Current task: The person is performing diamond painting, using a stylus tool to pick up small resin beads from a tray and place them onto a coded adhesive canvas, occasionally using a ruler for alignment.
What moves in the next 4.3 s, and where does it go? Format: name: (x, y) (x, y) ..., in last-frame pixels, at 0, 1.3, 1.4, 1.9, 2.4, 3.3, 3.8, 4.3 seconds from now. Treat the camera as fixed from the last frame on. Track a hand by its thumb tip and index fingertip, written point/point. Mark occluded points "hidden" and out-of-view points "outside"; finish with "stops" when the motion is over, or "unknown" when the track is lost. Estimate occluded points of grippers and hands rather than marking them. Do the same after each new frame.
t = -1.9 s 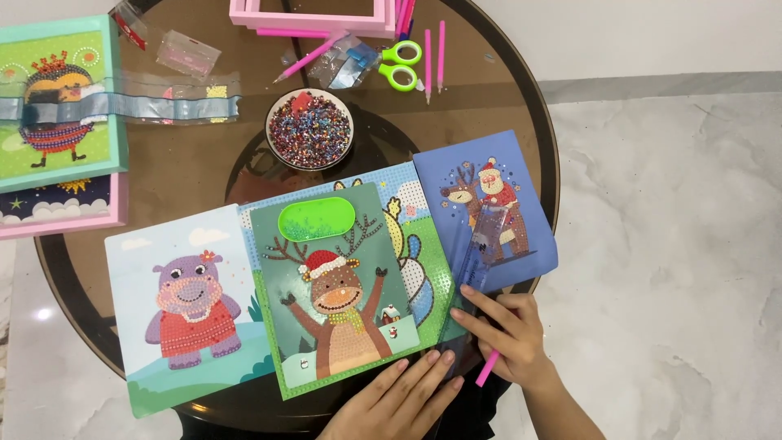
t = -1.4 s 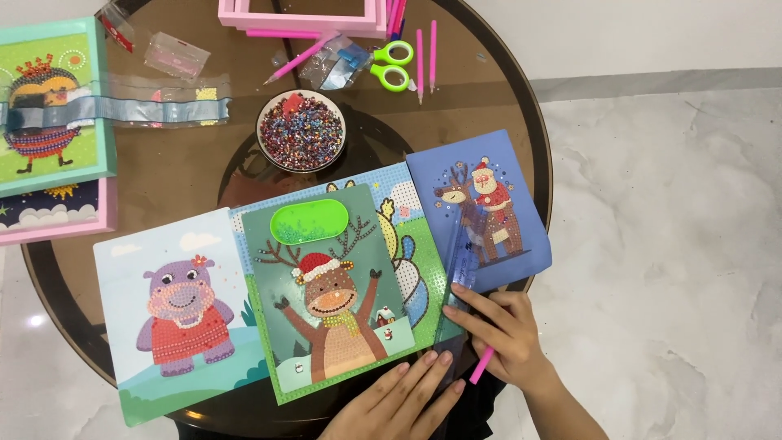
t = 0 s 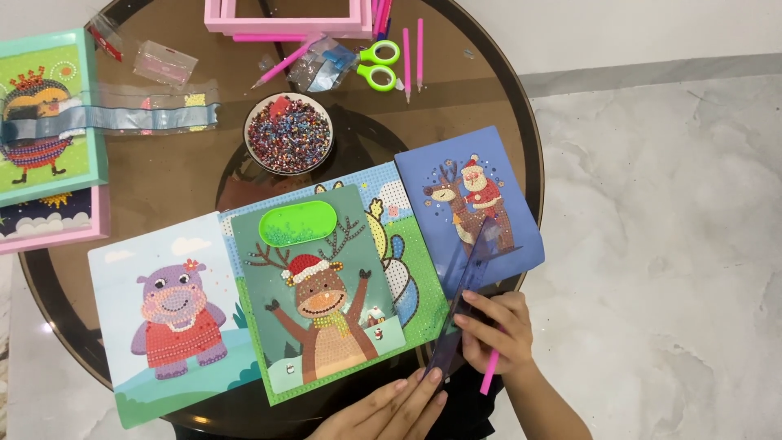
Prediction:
translucent blue ruler: (459, 312) (461, 320) (457, 317) (446, 313) (445, 314) (472, 343) (469, 337) (470, 335)
pink stylus pen: (491, 365) (507, 372) (504, 370) (493, 366) (491, 363) (518, 377) stops
left hand: (423, 437)/(445, 392) outside/(454, 400) (430, 439)/(451, 397) (425, 439)/(445, 392) outside/(445, 393) (401, 436)/(428, 401) (347, 404)/(335, 341) (295, 398)/(319, 358)
right hand: (469, 323)/(458, 319) (465, 321)/(463, 323) (465, 321)/(459, 321) (463, 319)/(447, 314) (464, 317)/(443, 315) (485, 324)/(482, 327) (483, 318)/(482, 322) (483, 312)/(482, 319)

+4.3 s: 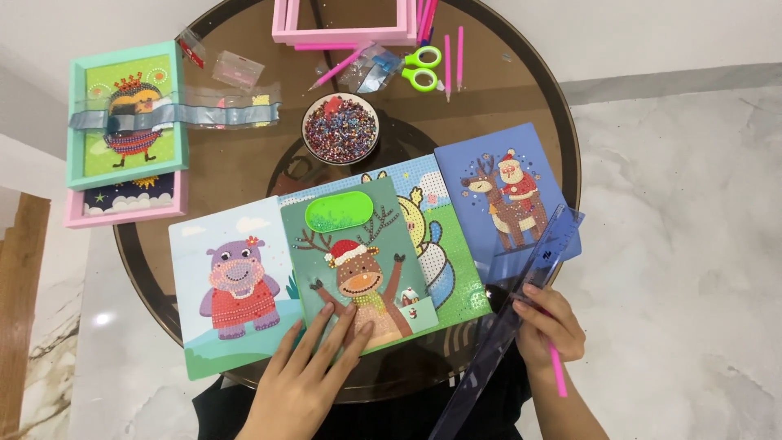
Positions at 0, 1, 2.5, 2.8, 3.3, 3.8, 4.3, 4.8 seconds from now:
green reindeer picture card: (358, 266) (347, 277) (348, 270) (337, 265) (329, 232) (321, 236) (350, 270) (360, 275)
green oval bead tray: (338, 210) (328, 217) (336, 210) (320, 205) (308, 144) (302, 146) (333, 204) (344, 215)
left hand: (344, 360)/(367, 325) (319, 368)/(317, 327) (288, 319)/(295, 301) (280, 318)/(283, 301) (245, 302)/(252, 272) (231, 306)/(243, 275) (285, 322)/(289, 303) (304, 327)/(305, 314)

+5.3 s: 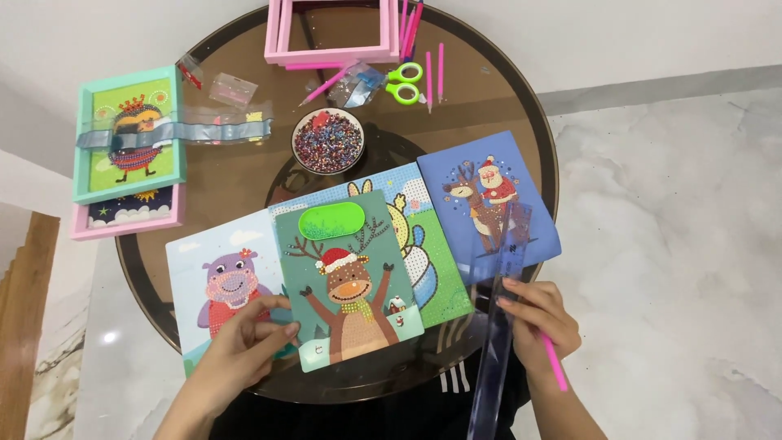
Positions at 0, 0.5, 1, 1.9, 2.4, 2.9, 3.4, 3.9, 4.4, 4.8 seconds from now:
translucent blue ruler: (499, 326) (548, 289) (562, 210) (495, 129) (478, 132) (476, 133) (469, 126) stops
pink stylus pen: (551, 356) (598, 269) (608, 189) (535, 162) (518, 159) (517, 162) (528, 112) (402, 153) (389, 136) (352, 182)
left hand: (292, 325)/(295, 316) (294, 320)/(299, 312) (292, 326)/(295, 318) (302, 350)/(305, 340) (301, 360)/(305, 344) (307, 363)/(311, 342) (328, 309)/(319, 294) (325, 255)/(305, 228) (335, 252)/(315, 221) (334, 262)/(313, 228)
right hand: (509, 299)/(501, 305) (556, 222)/(548, 223) (568, 153)/(561, 149) (548, 140)/(516, 116) (533, 145)/(504, 117) (525, 144)/(502, 122) (497, 82)/(445, 84) (358, 147)/(373, 163) (365, 141)/(361, 132) (336, 198)/(334, 199)

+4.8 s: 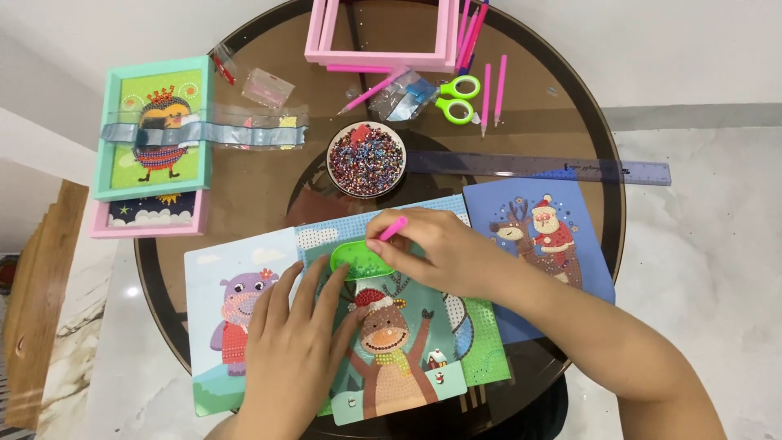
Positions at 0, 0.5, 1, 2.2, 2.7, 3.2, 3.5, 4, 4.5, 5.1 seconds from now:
pink stylus pen: (392, 230) (386, 248) (386, 252) (411, 213) (424, 165) (411, 165) stops
left hand: (360, 309)/(341, 269) (348, 319)/(325, 287) (352, 332)/(316, 283) (372, 340)/(342, 283) (367, 335)/(337, 277) (363, 340)/(336, 285) stops
right hand: (372, 248)/(369, 246) (371, 264)/(375, 271) (372, 265)/(377, 276) (390, 226)/(380, 226) (404, 176)/(403, 173) (401, 175)/(399, 171) stops

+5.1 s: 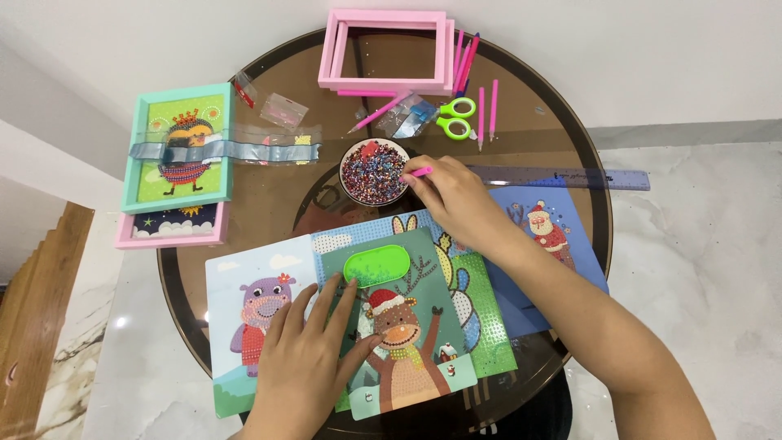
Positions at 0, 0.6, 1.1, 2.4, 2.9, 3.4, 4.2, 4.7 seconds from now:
pink stylus pen: (418, 172) (420, 171) (412, 177) (413, 173) (413, 172) (413, 172) (402, 180) (400, 187)
right hand: (408, 182)/(404, 178) (411, 180)/(406, 178) (403, 186)/(396, 183) (404, 181)/(390, 166) (406, 180)/(391, 164) (406, 180)/(390, 166) (396, 189)/(379, 177) (393, 196)/(374, 181)

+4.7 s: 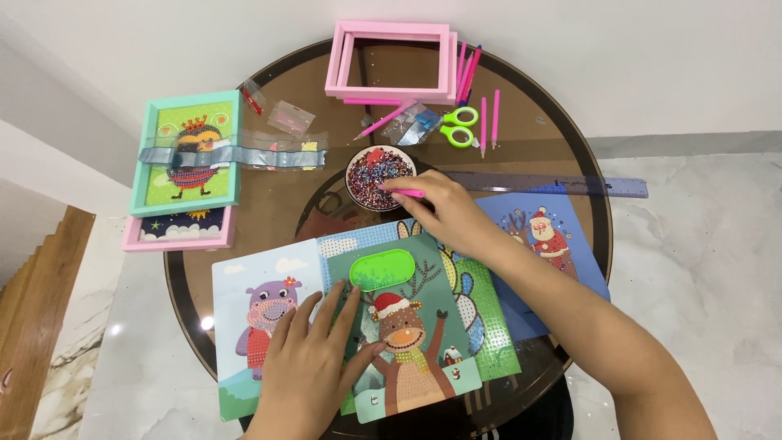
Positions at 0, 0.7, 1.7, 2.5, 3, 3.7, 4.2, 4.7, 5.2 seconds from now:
pink stylus pen: (406, 192) (406, 191) (426, 175) (427, 174) (427, 175) (424, 176) (427, 173) (433, 166) (507, 132)
right hand: (399, 200)/(381, 186) (400, 200)/(383, 185) (416, 183)/(411, 184) (418, 182)/(412, 186) (416, 183)/(411, 186) (414, 185)/(409, 188) (418, 179)/(414, 183) (422, 173)/(418, 172) (511, 122)/(493, 132)

